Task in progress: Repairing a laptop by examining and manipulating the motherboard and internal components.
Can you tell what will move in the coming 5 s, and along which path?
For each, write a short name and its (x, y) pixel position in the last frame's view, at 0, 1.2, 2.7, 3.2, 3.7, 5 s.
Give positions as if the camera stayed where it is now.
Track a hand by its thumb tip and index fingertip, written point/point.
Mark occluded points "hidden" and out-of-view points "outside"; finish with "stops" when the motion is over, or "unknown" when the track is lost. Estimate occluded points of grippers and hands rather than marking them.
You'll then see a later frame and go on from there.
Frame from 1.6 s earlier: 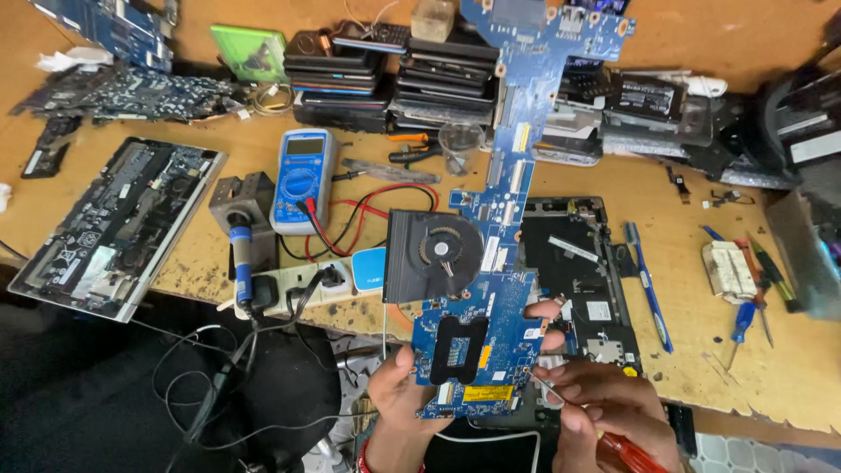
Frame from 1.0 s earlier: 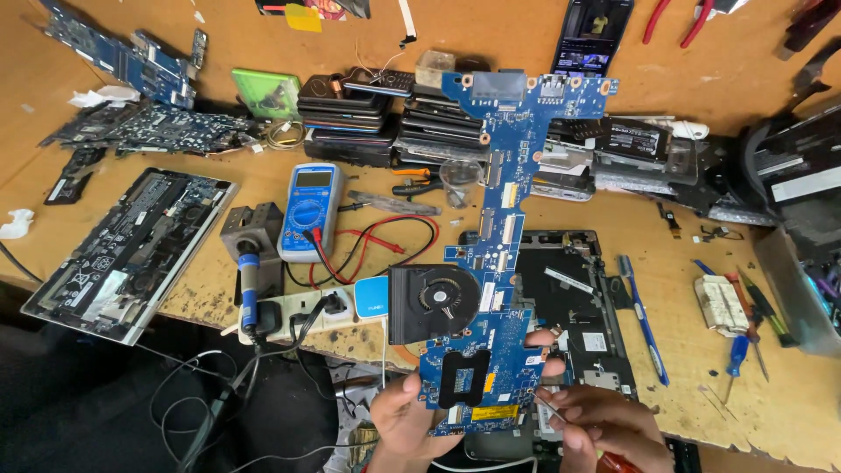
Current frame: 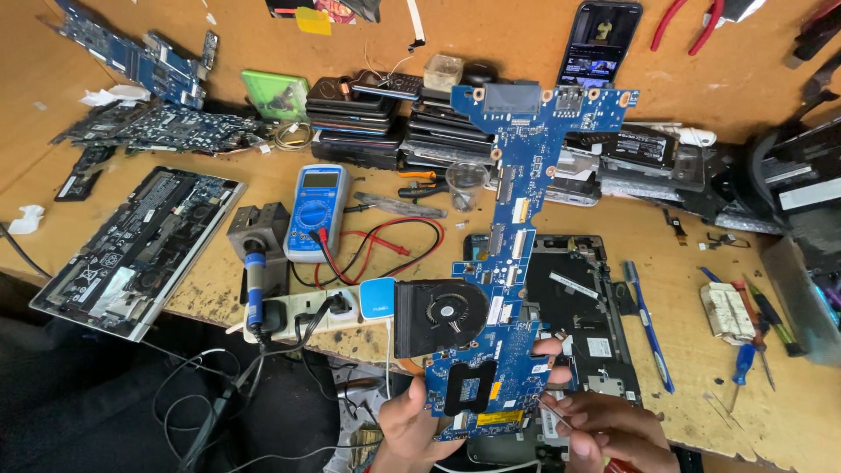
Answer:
right hand: (585, 430)/(595, 428) (583, 441)/(592, 429) (581, 438)/(590, 428) (584, 449)/(587, 434) stops

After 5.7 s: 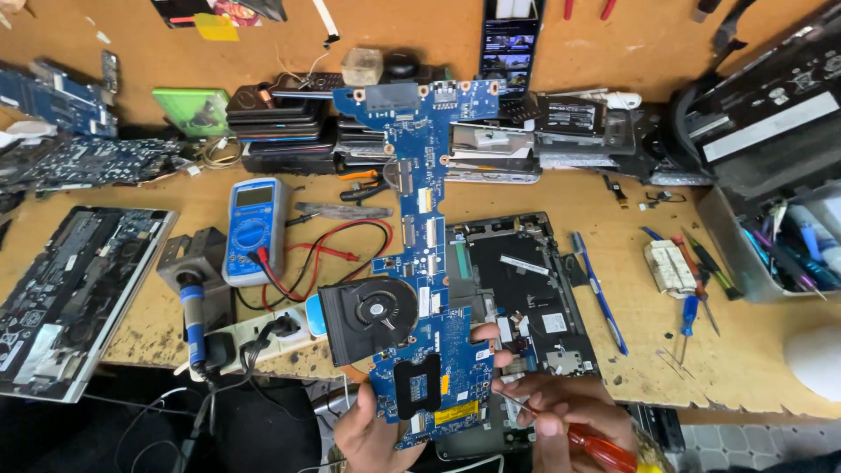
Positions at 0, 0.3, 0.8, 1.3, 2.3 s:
blue laptop motherboard with fan: (426, 282) (424, 280) (393, 277) (400, 279) (378, 282)
red screwdriver with yellow cap: (583, 440) (588, 445) (576, 425) (557, 421) (619, 401)
left hand: (363, 384)/(409, 342) (360, 384)/(409, 339) (340, 385)/(434, 311) (336, 390)/(412, 345) (322, 386)/(419, 311)
right hand: (552, 409)/(554, 402) (551, 412)/(569, 406) (542, 409)/(537, 394) (516, 393)/(519, 385) (585, 353)/(590, 350)

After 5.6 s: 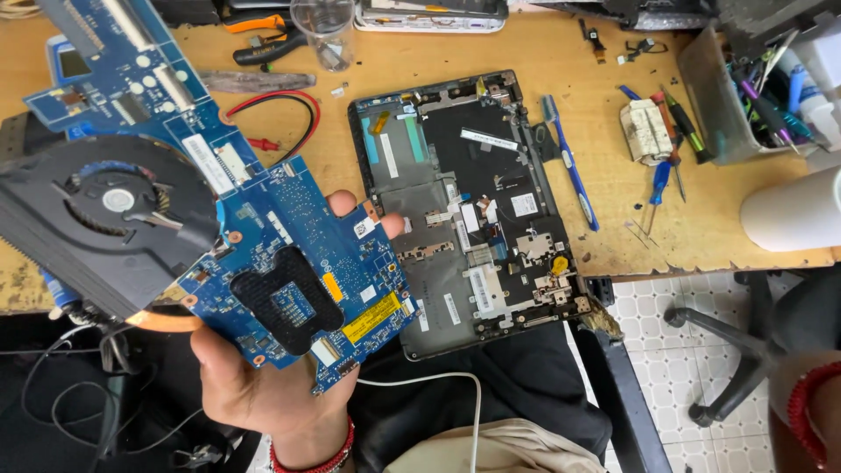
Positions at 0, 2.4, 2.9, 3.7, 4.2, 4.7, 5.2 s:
blue laptop motherboard with fan: (223, 177) (228, 171) (242, 167) (264, 174) (266, 176) (276, 178) (303, 174)
red screwdriver with yellow cap: hidden hidden hidden (590, 405) (514, 363) (503, 361) (508, 359)
left hand: (190, 335)/(268, 201) (195, 344)/(295, 208) (212, 337)/(308, 220) (222, 340)/(322, 210) (219, 338)/(327, 213) (200, 344)/(332, 213) (208, 334)/(348, 216)

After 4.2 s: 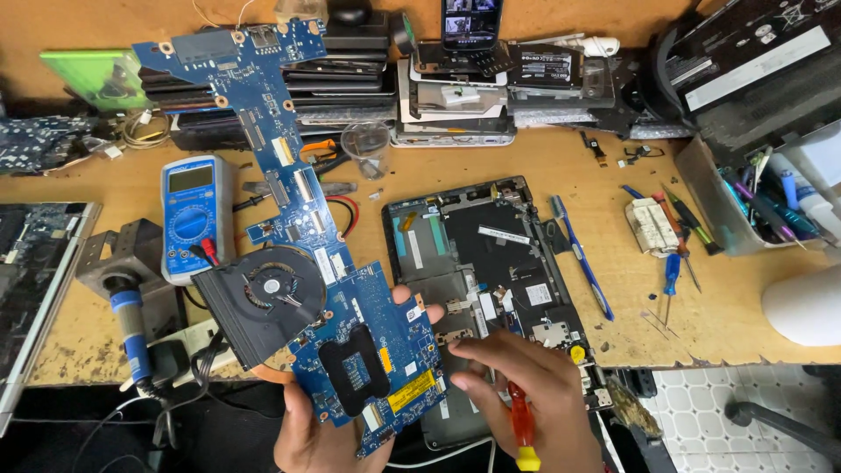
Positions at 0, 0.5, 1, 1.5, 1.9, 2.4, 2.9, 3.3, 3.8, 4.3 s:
blue laptop motherboard with fan: (323, 256) (330, 258) (349, 255) (352, 255) stops
left hand: (286, 373)/(363, 283) (272, 378)/(368, 284) (276, 372)/(379, 286) stops

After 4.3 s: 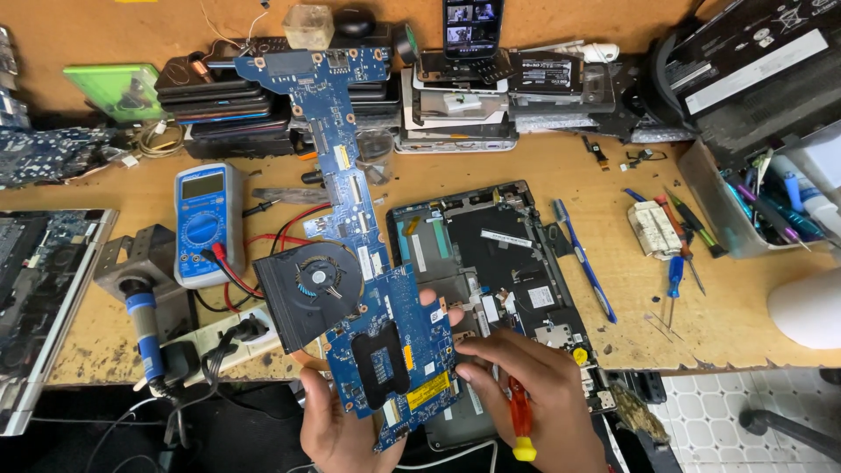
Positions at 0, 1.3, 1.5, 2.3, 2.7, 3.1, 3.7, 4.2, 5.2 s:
red screwdriver with yellow cap: (519, 406) (535, 403) (536, 401) (668, 357) (735, 363) (711, 355) (635, 298) (622, 294) (625, 330)
blue toothbrush: (586, 260) (586, 260) (586, 260) (586, 260) (586, 260) (586, 260) (586, 260) (584, 255) (563, 263)
left hand: (297, 365)/(391, 283) (302, 360)/(394, 283) (301, 361)/(393, 284) (294, 358)/(389, 280) (301, 360)/(382, 290) (303, 363)/(381, 291) (305, 368)/(373, 307) (305, 366)/(378, 299) (305, 351)/(381, 274)
right hand: (460, 370)/(463, 342) (476, 354)/(475, 339) (481, 351)/(481, 336) (633, 289)/(615, 303) (718, 291)/(684, 290) (674, 278)/(671, 284) (599, 276)/(618, 252) (593, 280)/(605, 258) (586, 292)/(582, 280)

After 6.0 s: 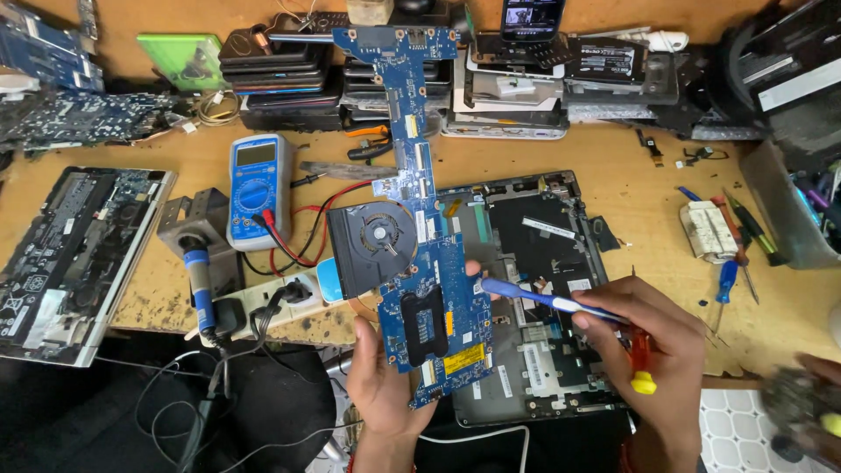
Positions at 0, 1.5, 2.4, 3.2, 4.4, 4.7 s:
red screwdriver with yellow cap: (640, 348) (698, 310) (726, 294) (726, 280) (710, 277) (707, 276)
blue toothbrush: (552, 301) (645, 215) stops
round magnet covered in screws: hidden (675, 269) (681, 233) stops
left hand: (354, 311)/(431, 255) (360, 309)/(418, 245) (353, 307)/(417, 255) (356, 307)/(415, 248) (354, 314)/(414, 265) (360, 308)/(424, 247)
right hand: (578, 316)/(582, 291) (669, 274)/(674, 253) (706, 255)/(703, 248) (692, 257)/(708, 257) (674, 249)/(710, 244) (685, 256)/(714, 237)

